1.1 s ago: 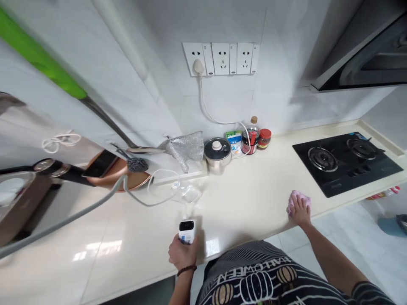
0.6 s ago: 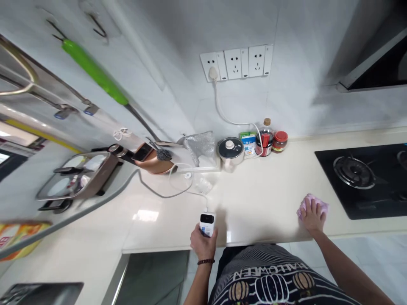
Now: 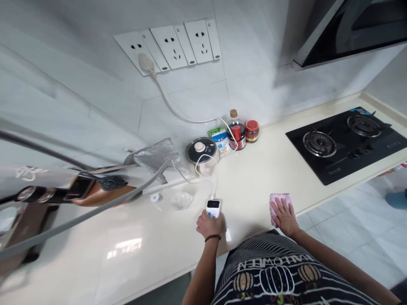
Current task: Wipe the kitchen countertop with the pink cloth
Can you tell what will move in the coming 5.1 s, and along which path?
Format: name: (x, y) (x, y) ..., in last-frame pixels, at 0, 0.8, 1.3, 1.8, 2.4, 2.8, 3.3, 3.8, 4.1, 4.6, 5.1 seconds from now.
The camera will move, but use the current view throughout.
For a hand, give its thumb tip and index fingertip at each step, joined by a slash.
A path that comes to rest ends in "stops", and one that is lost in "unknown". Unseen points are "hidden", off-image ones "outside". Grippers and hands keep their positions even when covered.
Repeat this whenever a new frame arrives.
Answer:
pink cloth: (280, 207) (268, 191) (263, 205) (276, 174) (273, 187) (258, 173) (262, 160) (261, 149) (272, 152) (263, 138) (275, 133)
clear plastic bottle: (174, 201) (171, 202) (176, 213) (242, 199) (240, 175) (225, 175) stops
left hand: (218, 214)/(205, 211) (182, 204)/(163, 202) (186, 216)/(172, 210) (242, 213)/(235, 204) (241, 185)/(232, 174) (233, 178)/(219, 171) (238, 196)/(239, 191) stops
right hand: (275, 213)/(272, 201) (262, 200)/(259, 189) (259, 215)/(254, 203) (271, 179)/(269, 171) (272, 197)/(266, 186) (256, 182)/(251, 175) (256, 165)/(255, 158) (257, 152)/(255, 146) (268, 155)/(266, 149) (260, 141)/(257, 136) (271, 137)/(270, 132)

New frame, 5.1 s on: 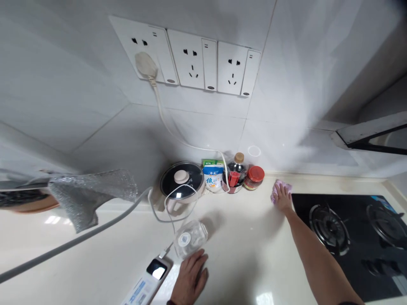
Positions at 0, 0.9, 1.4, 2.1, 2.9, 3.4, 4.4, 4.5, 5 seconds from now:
pink cloth: (281, 191) (291, 293) (271, 206) (283, 206) (268, 254) (250, 204) (250, 266) (226, 278) outside
right hand: (276, 193)/(276, 185) (279, 297)/(286, 278) (265, 210)/(264, 200) (276, 209)/(278, 199) (260, 265)/(258, 246) (242, 210)/(244, 198) (241, 278)/(243, 255) (217, 301)/(217, 273) outside/(311, 288)

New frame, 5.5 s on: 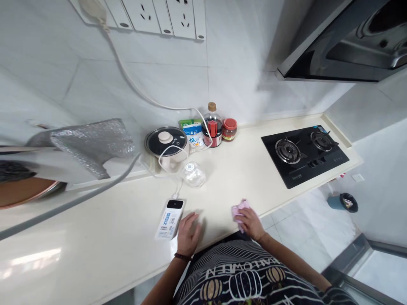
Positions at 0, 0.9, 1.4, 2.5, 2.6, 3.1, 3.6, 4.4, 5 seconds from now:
pink cloth: (241, 213) (208, 194) (247, 207) (280, 202) (283, 196) (248, 194) (238, 195) (207, 211) (205, 206)
clear plastic bottle: (193, 174) (193, 174) (193, 174) (193, 174) (193, 174) (193, 174) (193, 174) (195, 172) (232, 189)
left hand: (198, 224)/(198, 216) (167, 254)/(163, 247) (183, 235)/(181, 229) (202, 221)/(199, 216) (203, 221)/(200, 216) (229, 211)/(232, 207) (238, 201)/(238, 194) (204, 221)/(209, 208) (207, 214)/(207, 203)
right hand: (240, 224)/(235, 218) (204, 210)/(200, 199) (244, 217)/(240, 210) (276, 201)/(276, 204) (280, 194)/(279, 196) (263, 196)/(262, 192) (264, 206)/(262, 202) (187, 182)/(203, 164) (243, 196)/(237, 182)

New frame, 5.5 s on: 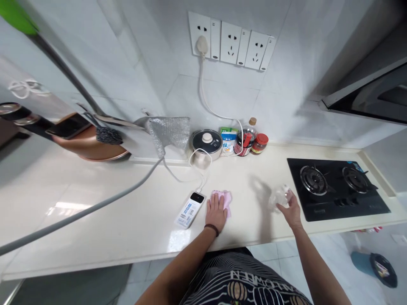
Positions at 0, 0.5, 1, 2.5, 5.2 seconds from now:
pink cloth: (221, 202) (243, 194) (237, 173) (234, 169) (224, 189)
clear plastic bottle: (280, 197) (292, 200) (292, 200) (292, 200) (291, 196)
left hand: (225, 208)/(222, 196) (247, 201)/(247, 190) (242, 179)/(239, 170) (239, 174)/(233, 166) (229, 194)/(223, 183)
right hand: (277, 203)/(287, 191) (281, 220)/(288, 209) (275, 231)/(275, 223) (278, 223)/(275, 220) (289, 198)/(298, 190)

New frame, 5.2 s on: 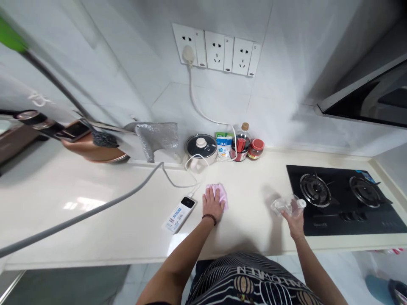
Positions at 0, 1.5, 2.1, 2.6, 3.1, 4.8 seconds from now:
pink cloth: (217, 196) (261, 208) (219, 171) (223, 202) (212, 177) (241, 219)
clear plastic bottle: (287, 207) (291, 222) (286, 214) (261, 189) (240, 168) (240, 168)
left hand: (222, 201)/(217, 190) (265, 218)/(266, 203) (224, 175)/(217, 167) (229, 207)/(223, 195) (217, 180)/(210, 171) (152, 233)/(145, 218)
right hand: (283, 209)/(295, 201) (285, 226)/(299, 218) (281, 217)/(293, 208) unknown

